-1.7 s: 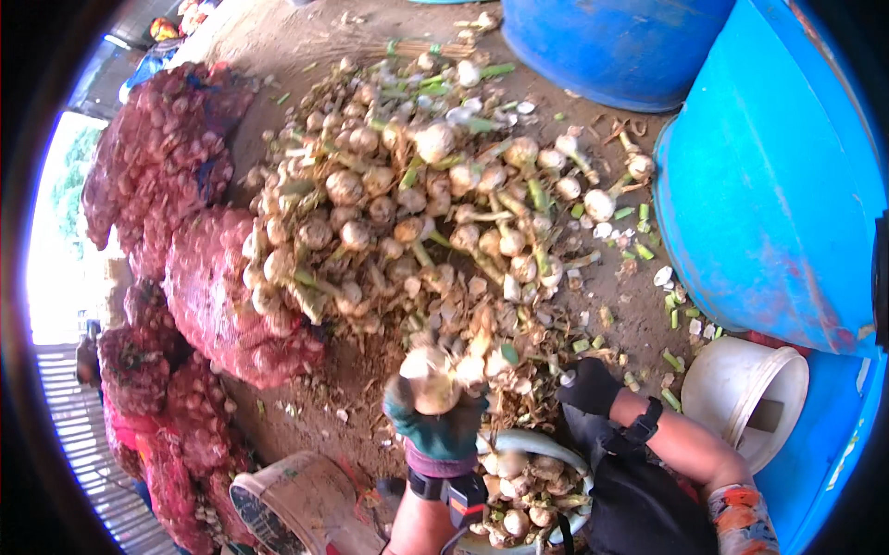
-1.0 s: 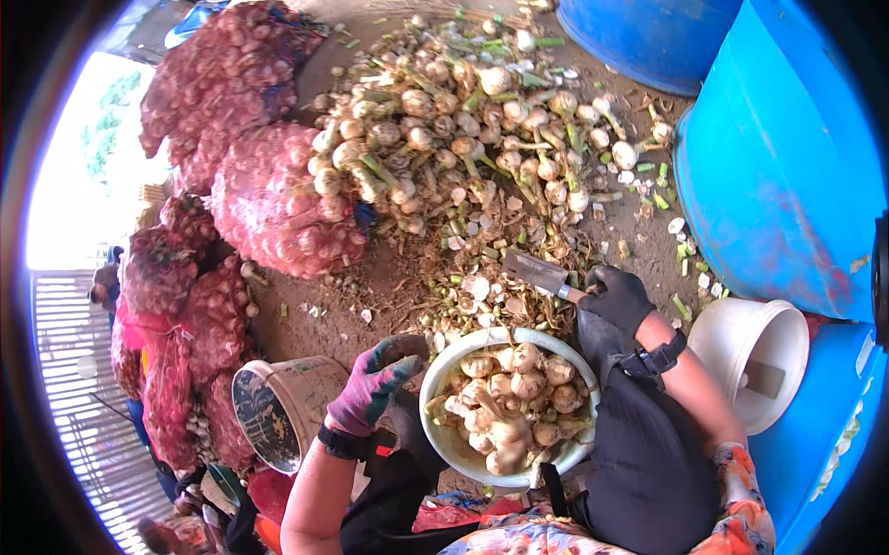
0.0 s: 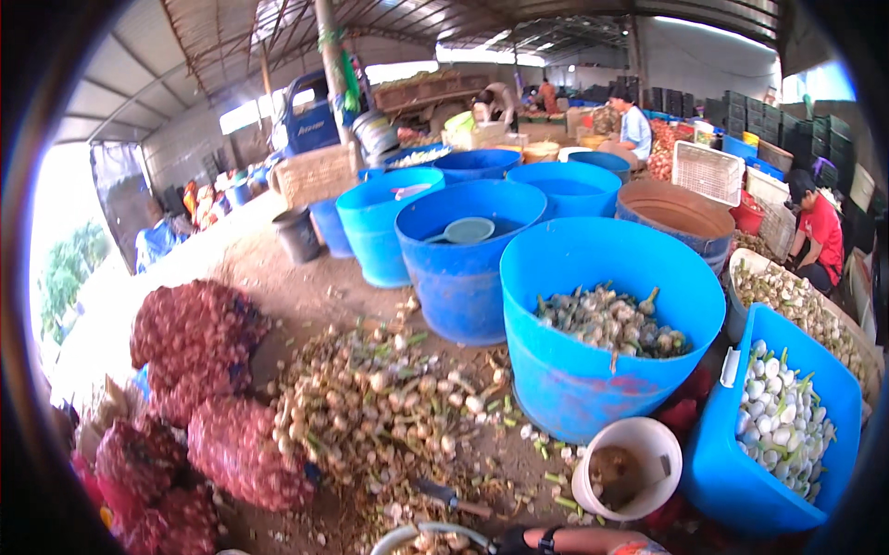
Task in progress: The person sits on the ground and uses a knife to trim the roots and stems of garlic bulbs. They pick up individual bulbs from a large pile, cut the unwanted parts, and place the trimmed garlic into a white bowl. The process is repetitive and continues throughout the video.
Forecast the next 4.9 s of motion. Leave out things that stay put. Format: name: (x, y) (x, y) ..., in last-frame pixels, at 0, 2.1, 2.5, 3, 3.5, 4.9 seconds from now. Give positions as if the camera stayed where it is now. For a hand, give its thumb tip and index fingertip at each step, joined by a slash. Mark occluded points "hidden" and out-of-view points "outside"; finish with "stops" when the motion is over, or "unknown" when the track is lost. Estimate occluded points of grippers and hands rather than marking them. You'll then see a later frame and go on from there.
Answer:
white plastic bowl: (433, 545) (443, 193) (265, 423) (251, 507) (242, 514) (226, 537)
cleaver knife: (450, 498) (450, 498) (450, 498) (450, 498) (453, 489) outside
left hand: outside (374, 234)/(359, 224) (208, 478)/(199, 457) (203, 543)/(202, 534) (197, 552)/(198, 546) outside
right hand: (464, 514)/(463, 510) (603, 292)/(577, 273) (613, 305)/(591, 309) (505, 466)/(510, 469) (477, 519)/(489, 511) outside/(418, 554)

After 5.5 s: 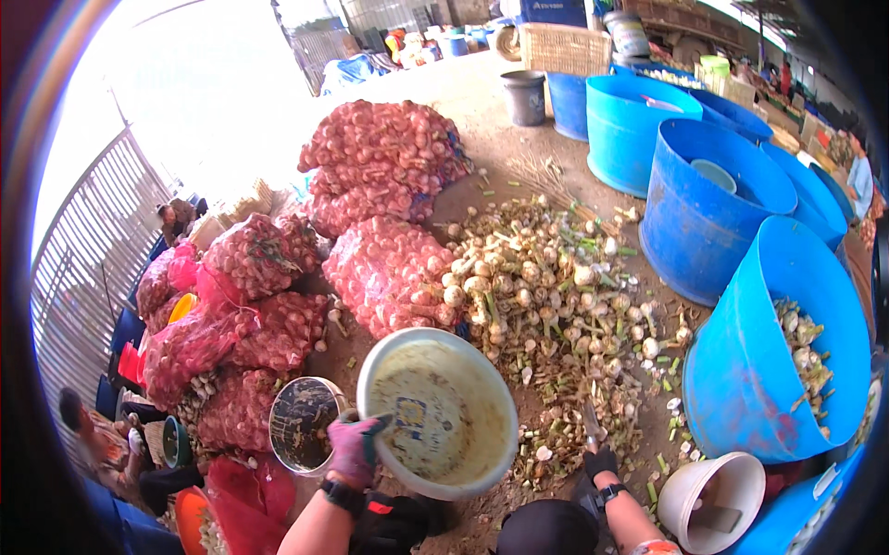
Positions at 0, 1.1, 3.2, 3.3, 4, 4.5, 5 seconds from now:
white plastic bowl: (436, 412) (527, 402) stops
cleaver knife: (592, 427) (557, 399) (580, 387) (577, 385) (701, 318) (658, 360) (640, 333)
left hand: (385, 418)/(378, 409) outside unknown
right hand: (586, 451)/(602, 448) (570, 487)/(579, 469) (572, 469)/(581, 452) (570, 467)/(579, 452) (666, 393)/(668, 384) (635, 408)/(641, 404) (619, 373)/(628, 370)

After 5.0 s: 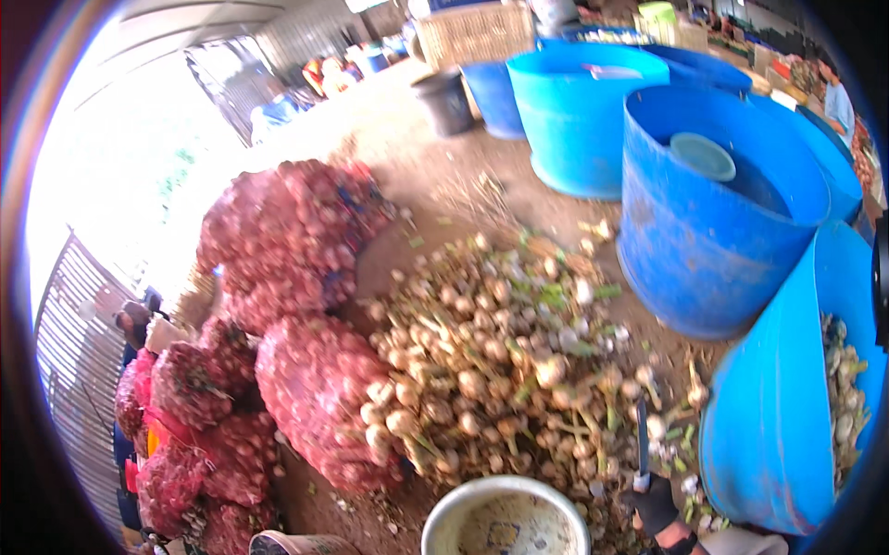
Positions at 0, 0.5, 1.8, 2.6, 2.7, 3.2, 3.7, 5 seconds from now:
white plastic bowl: (504, 523) (504, 523) outside outside stops
cleaver knife: (642, 448) (680, 448) (540, 524) (561, 502) (541, 517) outside (589, 518) (574, 513)
garlic bulb: hidden hidden hidden (487, 483) (492, 496) (513, 532) (525, 550) outside
left hand: outside (520, 543)/(518, 545) (471, 544)/(454, 510) (495, 501)/(492, 467) (513, 521)/(509, 484) (538, 551)/(536, 519) outside/(559, 549) (458, 500)/(440, 460)
right hand: (617, 496)/(629, 488) (650, 502)/(662, 491) (554, 554)/(565, 538) (563, 533)/(576, 521) (555, 536)/(567, 529) outside/(562, 552) (582, 535)/(592, 529) (579, 545)/(587, 536)

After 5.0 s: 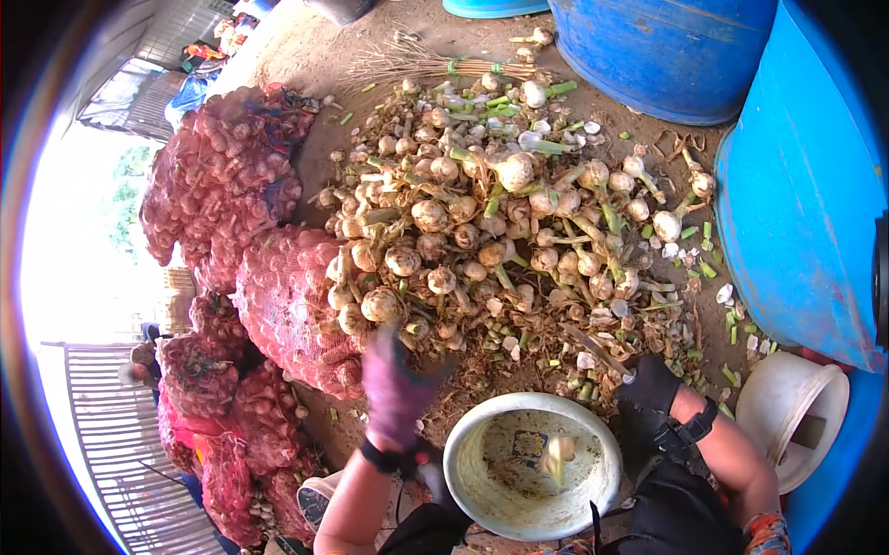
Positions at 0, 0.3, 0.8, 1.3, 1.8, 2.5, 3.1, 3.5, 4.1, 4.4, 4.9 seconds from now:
cleaver knife: (597, 352) (586, 348) (586, 353) (594, 357) (549, 398) (548, 423) (601, 339) (605, 350) (595, 369) (592, 353) (557, 388)
garlic bulb: (560, 450) (553, 495) stops
large garlic bulb: (381, 305) (383, 302) (423, 310) (473, 331) (540, 356) (566, 385) (548, 371) (555, 459) (565, 479) (613, 459) (613, 459)
garlic bulb: hidden hidden hidden hidden hidden hidden (512, 325) (512, 325) (512, 325) (505, 324) (533, 354)
left hand: (450, 369)/(409, 323) (403, 316)/(363, 300) (476, 330)/(419, 297) (496, 345)/(465, 310) (551, 384)/(536, 327) (573, 410)/(581, 380) (500, 388)/(555, 344) (556, 433)/(578, 434) (558, 463)/(569, 422) (530, 338)/(490, 332) (554, 373)/(538, 340)
right hand: (615, 394)/(621, 379) (606, 391)/(613, 378) (603, 391)/(615, 382) (607, 389)/(617, 383) (588, 416)/(599, 393) (599, 418)/(596, 401) (596, 407)/(597, 397) (609, 414)/(610, 395) (621, 403)/(627, 392) (614, 389)/(619, 375) (601, 401)/(606, 385)

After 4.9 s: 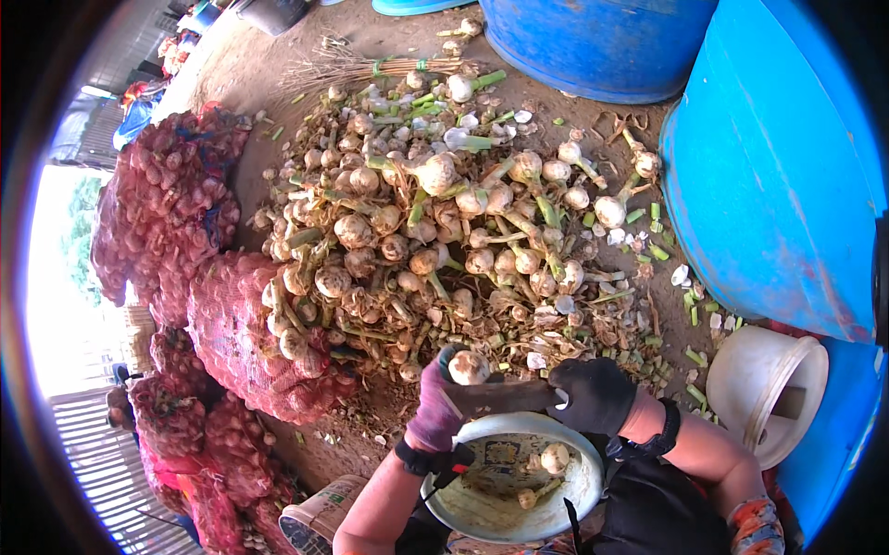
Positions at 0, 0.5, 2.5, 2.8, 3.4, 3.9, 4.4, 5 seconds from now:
cleaver knife: (503, 397) (550, 359) (553, 343) (557, 337) (515, 393) (502, 427) (544, 346) (552, 333)
garlic bulb: (469, 368) (528, 429) (543, 502) stops
garlic bulb: hidden hidden (525, 362) (525, 364) (511, 363) (505, 400) (490, 398) (502, 434)
left hand: (496, 383)/(477, 350) (553, 460)/(549, 427) (443, 379)/(432, 345) (499, 381)/(514, 350) (519, 407)/(507, 353) (513, 446)/(519, 406) (454, 407)/(526, 378) (508, 423)/(521, 416)
right hand: (551, 406)/(556, 389) (584, 376)/(584, 367) (573, 389)/(576, 373) (577, 387)/(580, 371) (566, 403)/(566, 391) (555, 420)/(554, 405) (550, 418)/(548, 405) (566, 396)/(572, 382)

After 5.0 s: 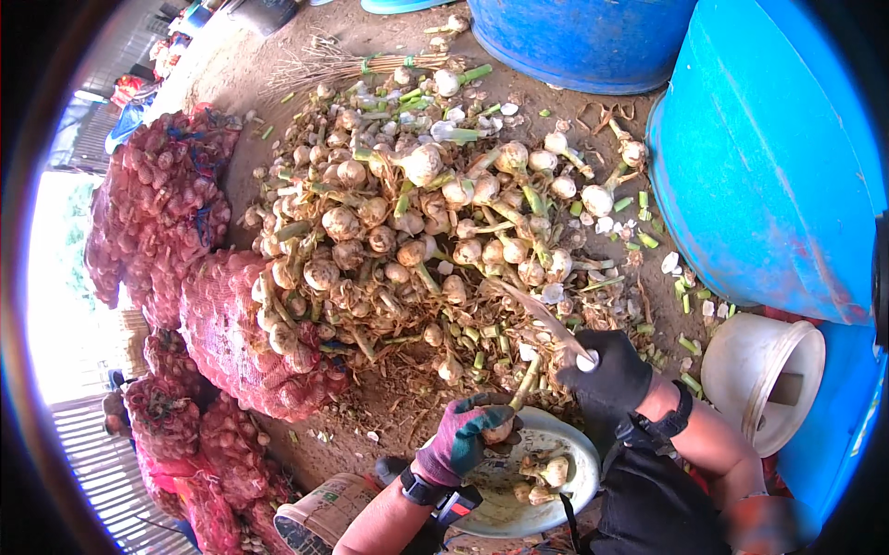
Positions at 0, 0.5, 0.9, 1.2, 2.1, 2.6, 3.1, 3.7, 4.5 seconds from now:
cleaver knife: (545, 319) (545, 343) (542, 341) (511, 391) (544, 330) (534, 338) (551, 373) (542, 331) (495, 402)
garlic bulb: (496, 425) (552, 439) stops
garlic bulb: (450, 370) (463, 367) (468, 365) (477, 362) (490, 402) (496, 415) (487, 431) (469, 478) hidden
small garlic bulb: (433, 334) (433, 334) (433, 334) (433, 334) (433, 334) (433, 334) (433, 334) (429, 315) (495, 350)
left hand: (502, 412)/(515, 405) (454, 412)/(469, 372) (464, 379)/(469, 347) (500, 398)/(486, 348) (474, 411)/(511, 390) (513, 411)/(522, 392) (500, 415)/(516, 413) (443, 343)/(420, 314) (511, 409)/(504, 365)
right hand: (560, 383)/(567, 369) (568, 387)/(574, 371) (566, 388)/(570, 370) (549, 404)/(560, 390) (560, 386)/(564, 379) (554, 401)/(555, 379) (570, 395)/(574, 386) (566, 377)/(571, 361) (549, 399)/(552, 386)

